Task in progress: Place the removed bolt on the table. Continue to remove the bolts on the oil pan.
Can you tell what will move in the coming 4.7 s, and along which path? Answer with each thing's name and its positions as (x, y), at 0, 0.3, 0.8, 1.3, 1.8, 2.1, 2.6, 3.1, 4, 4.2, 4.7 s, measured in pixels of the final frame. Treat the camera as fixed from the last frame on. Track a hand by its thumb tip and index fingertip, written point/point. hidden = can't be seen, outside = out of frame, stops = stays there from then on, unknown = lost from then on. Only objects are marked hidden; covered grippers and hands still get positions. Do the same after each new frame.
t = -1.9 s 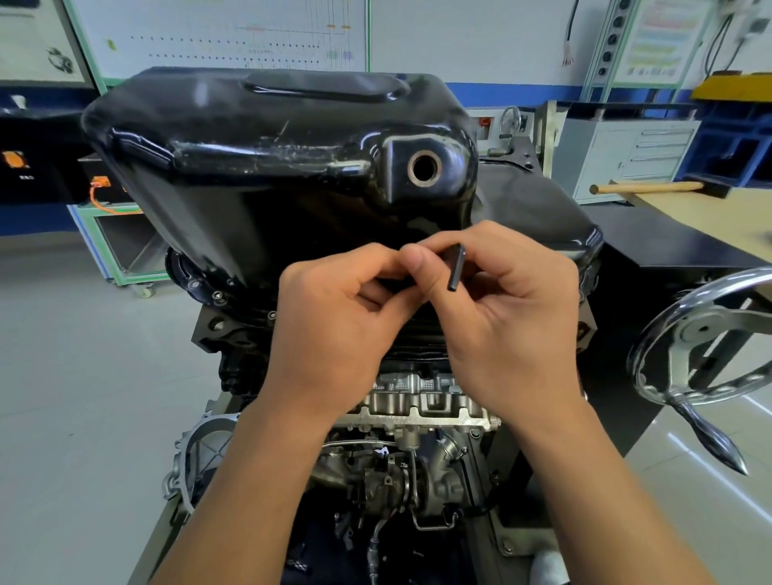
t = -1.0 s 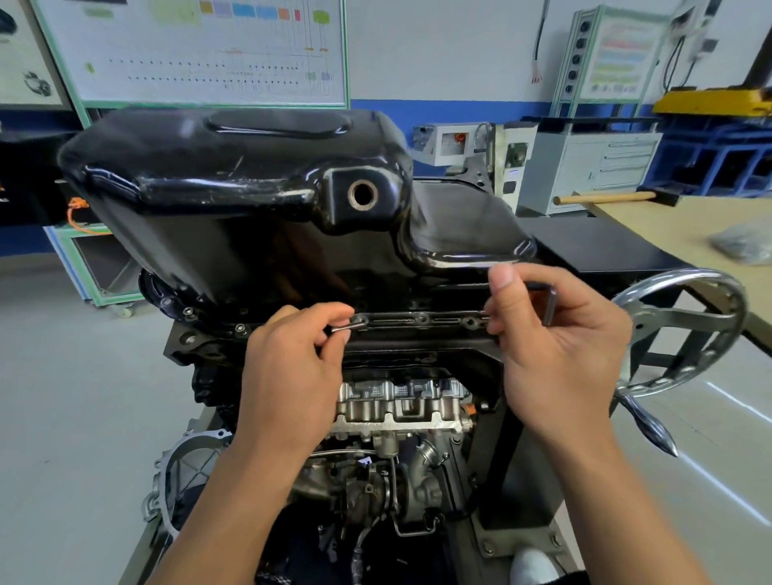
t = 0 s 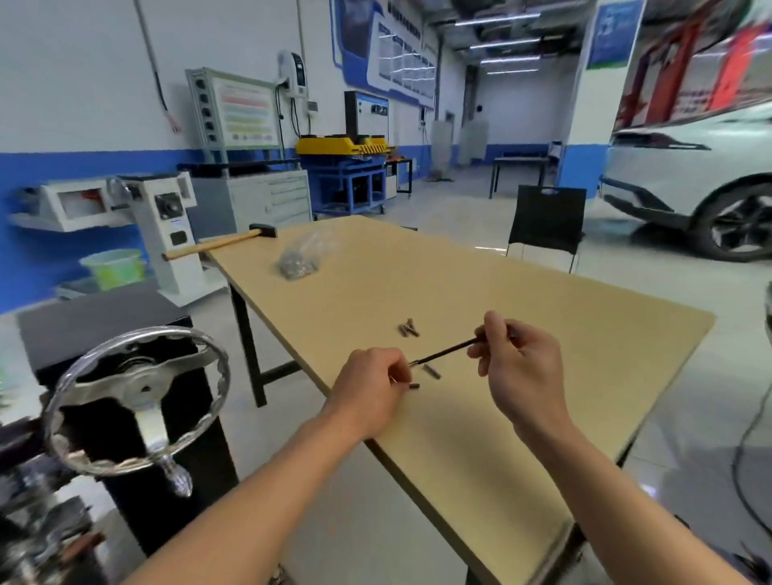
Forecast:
black L-shaped hex key: (458, 347) (457, 360) (162, 384) hidden outside outside hidden hidden hidden hidden outside
small silver bolt: (298, 407) (411, 365) (285, 384) hidden hidden hidden hidden hidden hidden hidden hidden
left hand: (406, 382)/(414, 383) (404, 371)/(404, 370) (151, 430)/(174, 417) unknown
right hand: (492, 309)/(470, 338) (486, 322)/(467, 352) (113, 368)/(135, 421) unknown

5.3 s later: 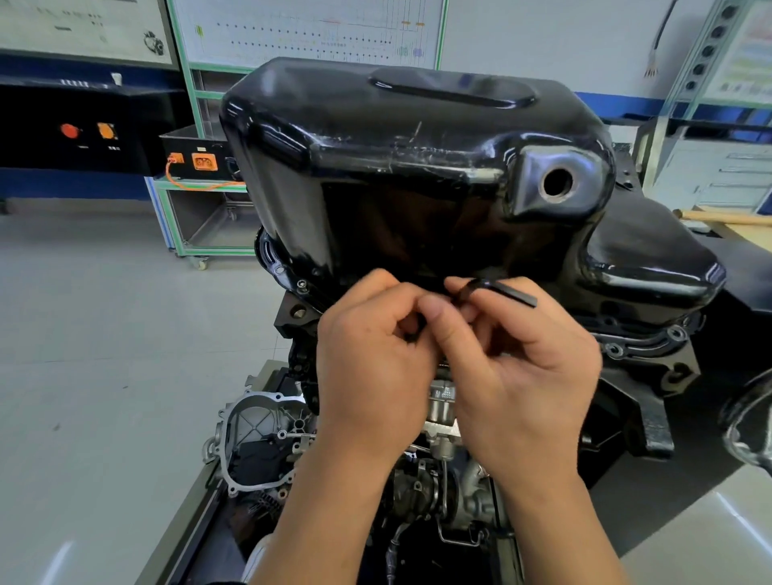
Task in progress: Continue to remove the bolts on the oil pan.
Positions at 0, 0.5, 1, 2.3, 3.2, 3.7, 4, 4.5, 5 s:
black L-shaped hex key: (473, 286) (476, 283) (475, 273) (463, 278) (491, 266) (480, 266) (494, 285) (488, 284) (493, 295)
left hand: (448, 300)/(437, 335) (451, 296)/(466, 334) (450, 295)/(473, 306) (445, 299)/(436, 326) (450, 294)/(466, 289) (450, 292)/(466, 285) (463, 295)/(458, 304) (463, 293)/(452, 333) (456, 299)/(452, 317)
right hand: (433, 299)/(441, 295) (444, 294)/(436, 276) (458, 293)/(439, 264) (433, 297)/(441, 282) (465, 288)/(442, 273) (460, 283)/(441, 267) (448, 288)/(444, 286) (449, 289)/(457, 287) (448, 290)/(466, 281)

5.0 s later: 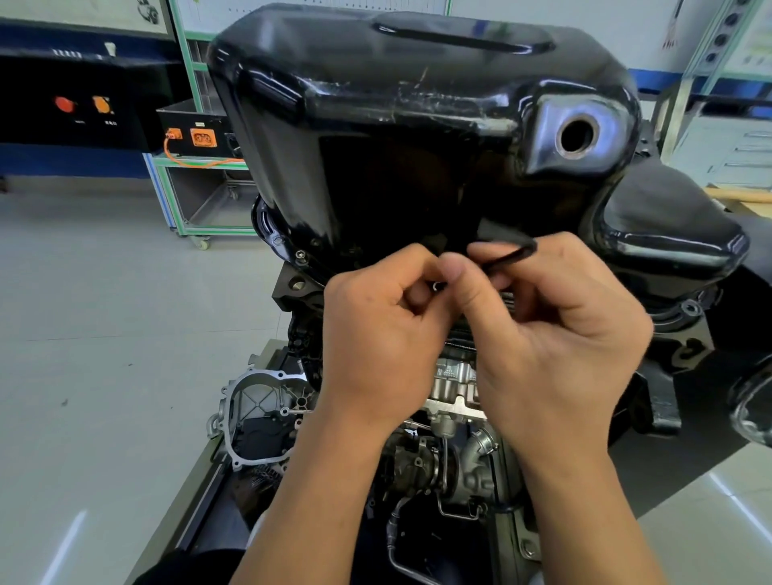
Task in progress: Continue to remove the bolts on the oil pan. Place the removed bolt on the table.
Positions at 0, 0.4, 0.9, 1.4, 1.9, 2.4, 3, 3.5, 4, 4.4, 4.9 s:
black L-shaped hex key: (502, 261) (523, 230) (600, 223) outside hidden outside outside (463, 220) (400, 227) (390, 235) (368, 234)
small silver bolt: (437, 287) (438, 286) (458, 266) (717, 319) outside outside outside hidden hidden hidden hidden
left hand: (462, 267)/(457, 287) (454, 287)/(443, 273) (458, 273)/(466, 257) (683, 322)/(724, 293) unknown
right hand: (454, 255)/(473, 246) (496, 240)/(467, 231) (592, 216)/(548, 217) outside unknown

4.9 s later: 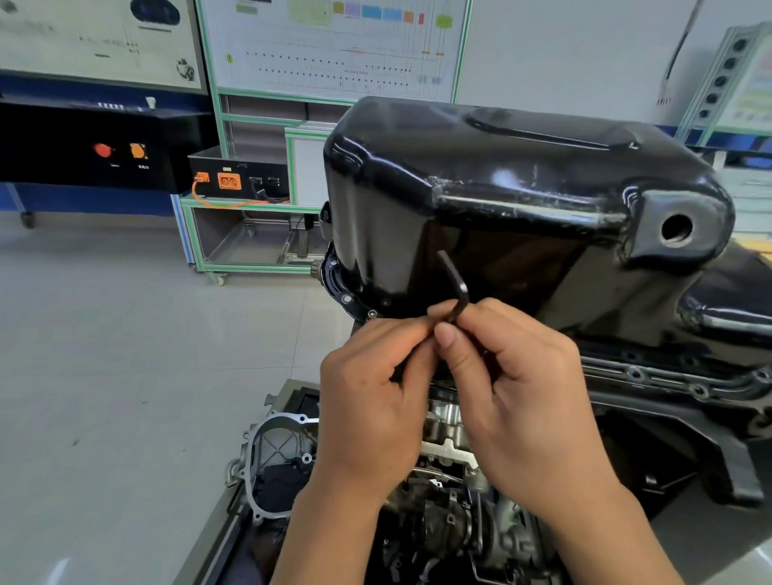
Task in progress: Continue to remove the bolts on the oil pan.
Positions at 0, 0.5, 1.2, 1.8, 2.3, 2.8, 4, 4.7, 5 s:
black L-shaped hex key: (460, 305) (440, 313) (460, 326) (471, 311) (484, 306) (474, 312) (465, 311) (478, 290) (489, 301)
left hand: (434, 328)/(450, 314) (442, 318)/(465, 322) (445, 324)/(455, 335) (455, 318)/(455, 331) (458, 318)/(451, 325) (452, 320)/(444, 336) (450, 311)/(443, 337) (459, 309)/(491, 325) (454, 313)/(456, 325)
right hand: (441, 327)/(424, 321) (437, 318)/(421, 301) (427, 327)/(433, 300) (439, 322)/(447, 304) (442, 319)/(448, 310) (448, 318)/(454, 311) (451, 313)/(450, 310) (457, 310)/(442, 300) (449, 312)/(456, 313)

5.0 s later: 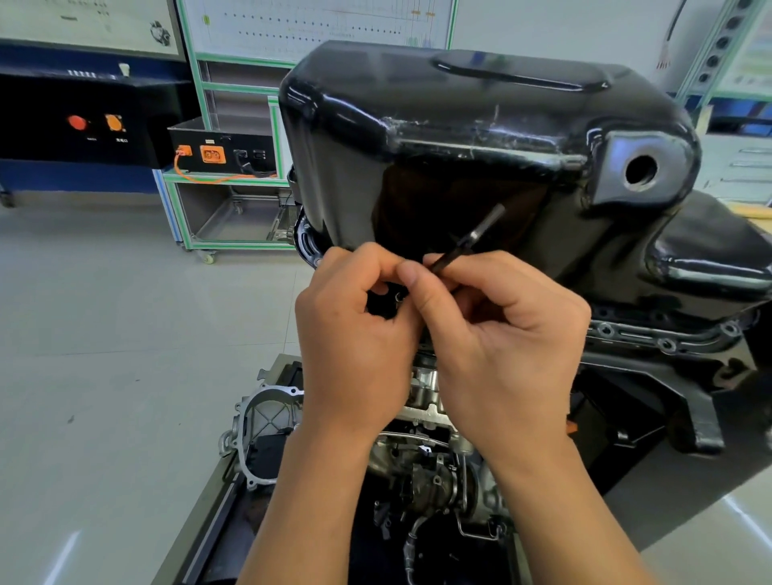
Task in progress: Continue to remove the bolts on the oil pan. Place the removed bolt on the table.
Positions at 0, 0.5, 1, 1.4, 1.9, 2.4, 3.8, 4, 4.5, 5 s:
black L-shaped hex key: (454, 253) (417, 243) (432, 271) (447, 253) (446, 246) (457, 260) hidden hidden outside (381, 231)
small silver bolt: (398, 297) hidden hidden hidden hidden (388, 305) outside hidden hidden hidden
left hand: (422, 270)/(421, 279) (412, 264)/(402, 289) (412, 269)/(404, 291) (420, 268)/(426, 282) (414, 264)/(422, 274) (390, 305)/(403, 277) unknown
right hand: (413, 266)/(421, 267) (407, 264)/(411, 256) (405, 264)/(409, 264) (414, 258)/(415, 253) (414, 257)/(402, 267) (427, 256)/(417, 267) unknown

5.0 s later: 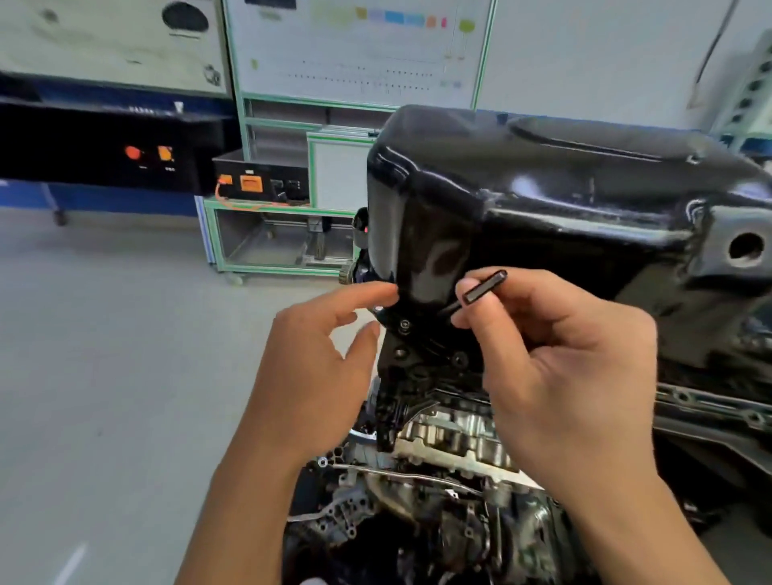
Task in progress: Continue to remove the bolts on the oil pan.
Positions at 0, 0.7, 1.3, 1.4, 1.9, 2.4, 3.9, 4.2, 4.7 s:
black L-shaped hex key: (470, 297) (424, 297) (435, 286) (441, 282) (395, 292) (409, 296) (422, 290) (436, 273) (415, 295)
left hand: (376, 322)/(403, 283) (414, 320)/(426, 289) (417, 313)/(425, 307) (419, 312)/(425, 311) (406, 308)/(421, 305) (415, 306)/(431, 293) (408, 307)/(403, 319) (415, 307)/(422, 295) (414, 303)/(411, 311)
right hand: (473, 284)/(463, 267) (435, 286)/(426, 307) (414, 291)/(416, 290) (417, 289)/(427, 284) (405, 302)/(400, 286) (406, 302)/(396, 283) (404, 301)/(413, 290) (428, 290)/(408, 284) (414, 300)/(416, 286)

